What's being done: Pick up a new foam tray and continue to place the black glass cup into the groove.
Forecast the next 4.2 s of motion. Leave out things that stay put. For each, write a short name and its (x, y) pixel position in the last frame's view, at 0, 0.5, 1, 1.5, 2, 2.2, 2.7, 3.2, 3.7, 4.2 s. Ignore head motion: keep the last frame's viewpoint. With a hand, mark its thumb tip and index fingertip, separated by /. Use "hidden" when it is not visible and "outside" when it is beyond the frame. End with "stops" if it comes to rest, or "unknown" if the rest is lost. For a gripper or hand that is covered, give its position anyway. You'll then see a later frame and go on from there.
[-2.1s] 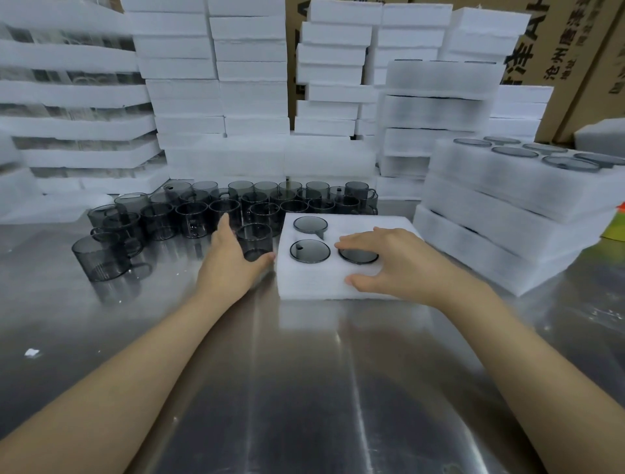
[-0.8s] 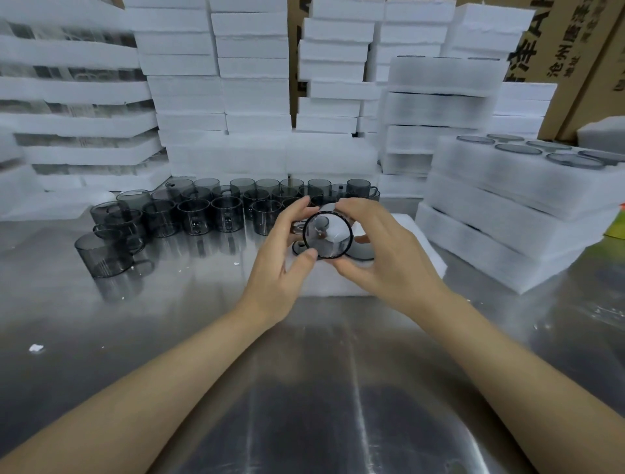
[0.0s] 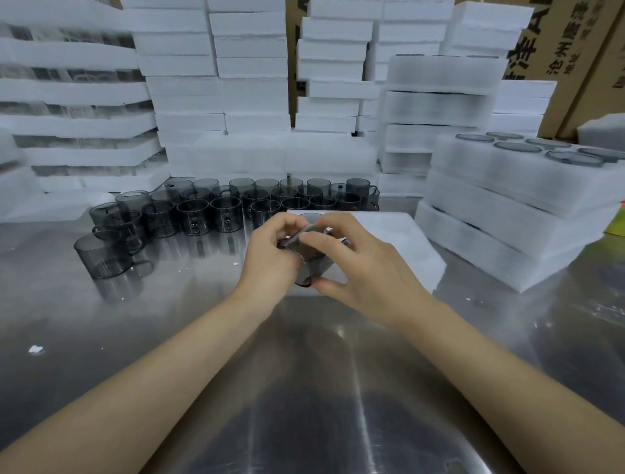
black glass cup: (311, 254) (312, 254) (326, 228) (345, 216) (310, 254) (307, 258) (309, 260) (323, 224) (324, 228) (311, 243)
left hand: (296, 254)/(315, 231) (317, 248)/(314, 229) (278, 247)/(290, 212) (271, 224)/(275, 232) (304, 243)/(317, 212) (295, 247)/(317, 216) (301, 252)/(319, 230) (290, 216)/(309, 205) (302, 223)/(314, 208) (307, 232)/(313, 221)
right hand: (315, 270)/(302, 235) (313, 272)/(303, 232) (328, 248)/(337, 204) (338, 240)/(359, 193) (322, 268)/(315, 223) (322, 271)/(311, 226) (313, 274)/(304, 234) (317, 254)/(332, 197) (321, 250)/(335, 198) (315, 260)/(316, 214)

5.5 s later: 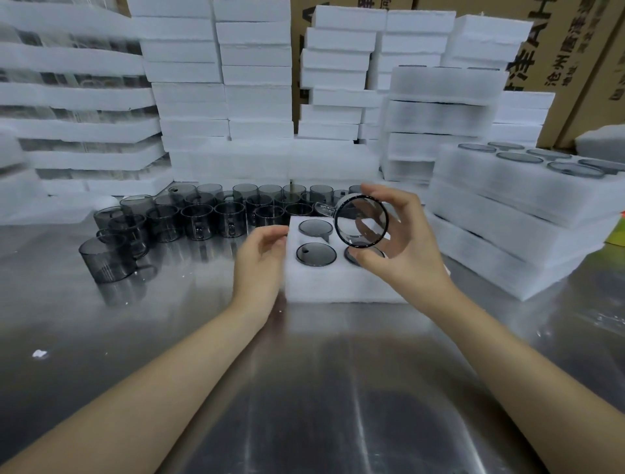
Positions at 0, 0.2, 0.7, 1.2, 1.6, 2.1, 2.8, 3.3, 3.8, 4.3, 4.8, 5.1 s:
black glass cup: (360, 221) (371, 212) (377, 207) (362, 224) (360, 225) (388, 213) (387, 213) (363, 235) (360, 244) (359, 255) stops
black glass cup: (107, 260) (107, 260) (107, 260) (107, 260) (107, 260) (107, 260) (107, 260) (107, 260) (107, 260) (107, 260) (101, 261) (147, 260)
white foam tray with cups: (357, 263) (358, 263) (358, 267) (369, 276) (368, 275) (368, 273) (353, 282) (351, 282) (352, 278) stops
left hand: (280, 244)/(289, 228) (312, 258)/(323, 233) (320, 264)/(316, 282) (332, 273)/(328, 290) (331, 276)/(327, 289) (332, 276)/(327, 290) (294, 237)/(290, 253) (270, 230)/(264, 230) (294, 242)/(296, 226) (295, 240)/(297, 221) (174, 256)/(136, 225) (199, 271)/(187, 229)
right hand: (348, 249)/(369, 199) (358, 243)/(378, 193) (361, 225)/(385, 185) (353, 230)/(366, 230) (355, 223)/(365, 226) (392, 203)/(394, 220) (394, 232)/(381, 224) (369, 243)/(353, 240) (358, 249)/(360, 249) (347, 258)/(336, 236) (344, 261)/(337, 235) (344, 262)/(337, 235)

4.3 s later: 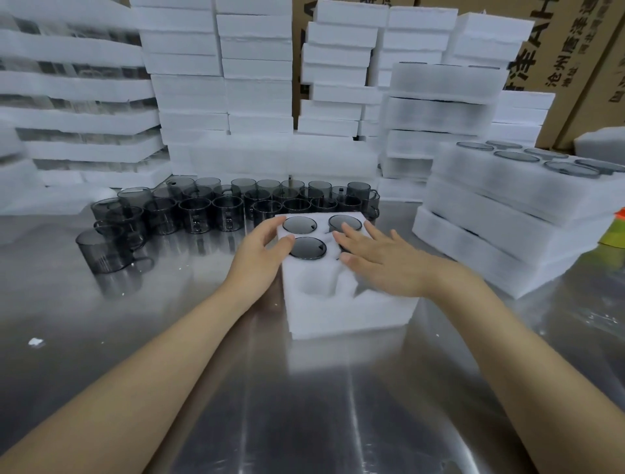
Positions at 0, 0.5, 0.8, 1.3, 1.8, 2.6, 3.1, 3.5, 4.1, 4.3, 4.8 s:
black glass cup: (104, 250) (98, 252) (144, 251) (151, 251) (233, 224) (320, 239) (320, 256) (321, 273) (321, 283) stops
left hand: (292, 235)/(294, 216) (171, 248)/(133, 217) (196, 264)/(185, 222) (186, 249)/(165, 221) (218, 212)/(236, 205) (277, 202)/(316, 211) (328, 248)/(327, 209) (314, 245)/(322, 248) (328, 268)/(333, 271) (317, 258)/(328, 269) (241, 232)/(235, 219)
right hand: (343, 253)/(333, 231) (340, 256)/(334, 230) (340, 257)/(334, 231) (341, 259)/(335, 233) (340, 256)/(333, 231) (326, 264)/(325, 212) (332, 242)/(321, 228) (331, 268)/(312, 249) (362, 240)/(347, 225) stops

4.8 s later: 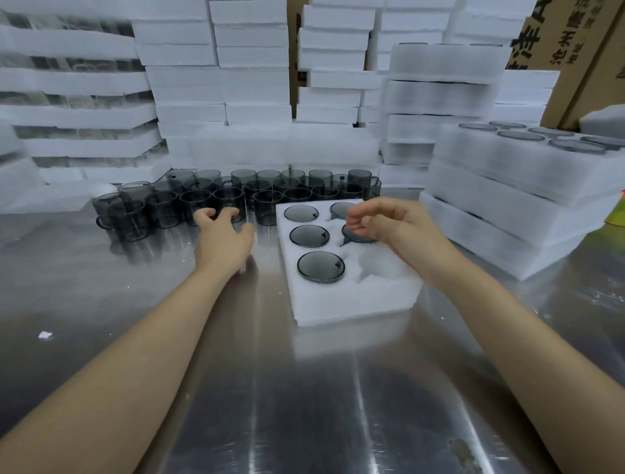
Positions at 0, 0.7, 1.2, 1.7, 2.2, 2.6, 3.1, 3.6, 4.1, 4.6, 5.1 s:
black glass cup: (229, 203) (232, 215) (330, 182) (349, 203) (349, 204) (339, 217) (325, 234) (324, 235) (325, 233) (327, 232) (330, 228)
left hand: (243, 223)/(237, 210) (227, 210)/(237, 200) (288, 189)/(289, 157) (304, 203)/(318, 177) (312, 214)/(326, 186) (323, 212)/(327, 188) (316, 214)/(332, 207) (313, 229)/(334, 205) (323, 238)/(340, 203) (335, 251)/(346, 207) (309, 202)/(325, 202)
right hand: (365, 221)/(349, 214) (361, 223)/(348, 219) (342, 220)/(352, 173) (346, 219)/(355, 175) (341, 234)/(350, 175) (332, 245)/(336, 189) (328, 263)/(321, 205) (328, 263)/(324, 203) (332, 263)/(323, 205) (334, 263)/(325, 203) (333, 256)/(329, 199)

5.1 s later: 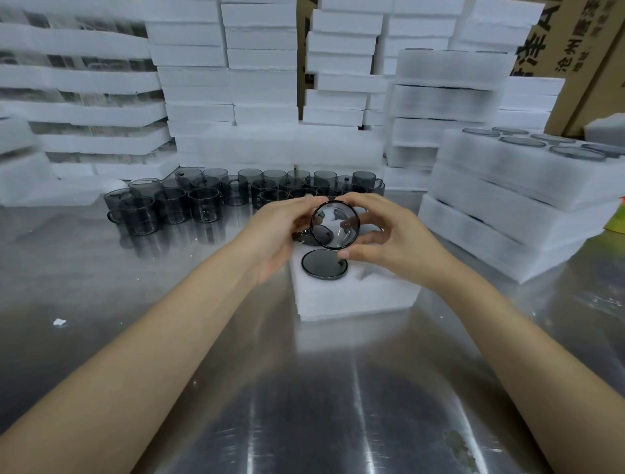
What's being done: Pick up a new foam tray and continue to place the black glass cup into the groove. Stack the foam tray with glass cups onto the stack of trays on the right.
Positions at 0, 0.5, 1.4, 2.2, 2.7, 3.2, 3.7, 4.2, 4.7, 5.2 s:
black glass cup: (366, 232) (366, 232) (366, 232) (366, 232) (366, 232) (366, 232) (366, 232) (389, 197) (317, 156) hidden
black glass cup: (324, 264) (324, 264) (324, 264) (324, 264) (324, 264) (324, 264) (324, 264) (348, 251) (301, 208) hidden
black glass cup: (335, 226) (349, 206) (382, 228) (384, 249) (385, 251) (383, 261) (382, 260) (407, 238) (338, 170) hidden
white foam tray with cups: (349, 256) (349, 256) (349, 256) (349, 256) (350, 256) (350, 256) (349, 255) (369, 231) (308, 196) (430, 145)
left hand: (314, 201)/(330, 202) (305, 223)/(304, 211) (275, 233)/(279, 235) (304, 231)/(285, 246) (275, 222)/(274, 235) (282, 216)/(275, 236) (278, 235)/(278, 251) (328, 209)/(339, 217) (281, 201)/(298, 200) (319, 219)/(327, 204)
right hand: (337, 254)/(334, 198) (347, 225)/(350, 184) (388, 223)/(369, 204) (404, 256)/(390, 247) (386, 267)/(359, 236) (375, 264)/(351, 250) (360, 246)/(372, 222) (397, 205)/(407, 179) (361, 235)/(324, 201) (483, 169)/(501, 121)

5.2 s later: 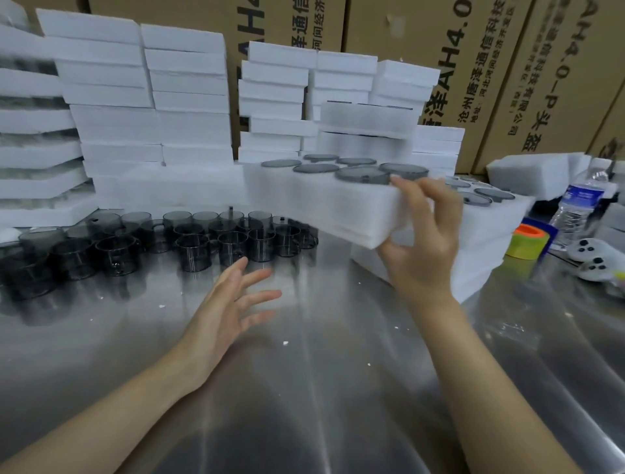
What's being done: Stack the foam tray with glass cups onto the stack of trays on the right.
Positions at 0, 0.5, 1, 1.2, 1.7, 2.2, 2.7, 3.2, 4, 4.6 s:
white foam tray with cups: (342, 195) (452, 165) (454, 169) (461, 170) (435, 166) (420, 160) stops
stack of filled foam trays: (454, 239) (454, 239) (454, 239) (454, 239) (413, 236) (397, 223) stops
empty white foam tray: (264, 189) (264, 189) (264, 189) (264, 189) (264, 189) (264, 189) (264, 189) (264, 189) (272, 170) (216, 279)
left hand: (236, 272)/(250, 252) (242, 278)/(272, 273) (245, 281)/(278, 280) (245, 280)/(279, 282) (250, 276)/(285, 282) (257, 277)/(287, 290) (238, 283)/(252, 289) (233, 279)/(242, 285) (233, 283)/(244, 288) (138, 261)/(165, 261)
right hand: (390, 217)/(398, 176) (491, 193)/(495, 148) (489, 210)/(500, 164) (498, 211)/(516, 184) (464, 244)/(480, 238) (426, 229)/(448, 228) (307, 258)/(310, 287) (262, 256)/(275, 282) (281, 195)/(271, 175) (242, 313)/(234, 289)

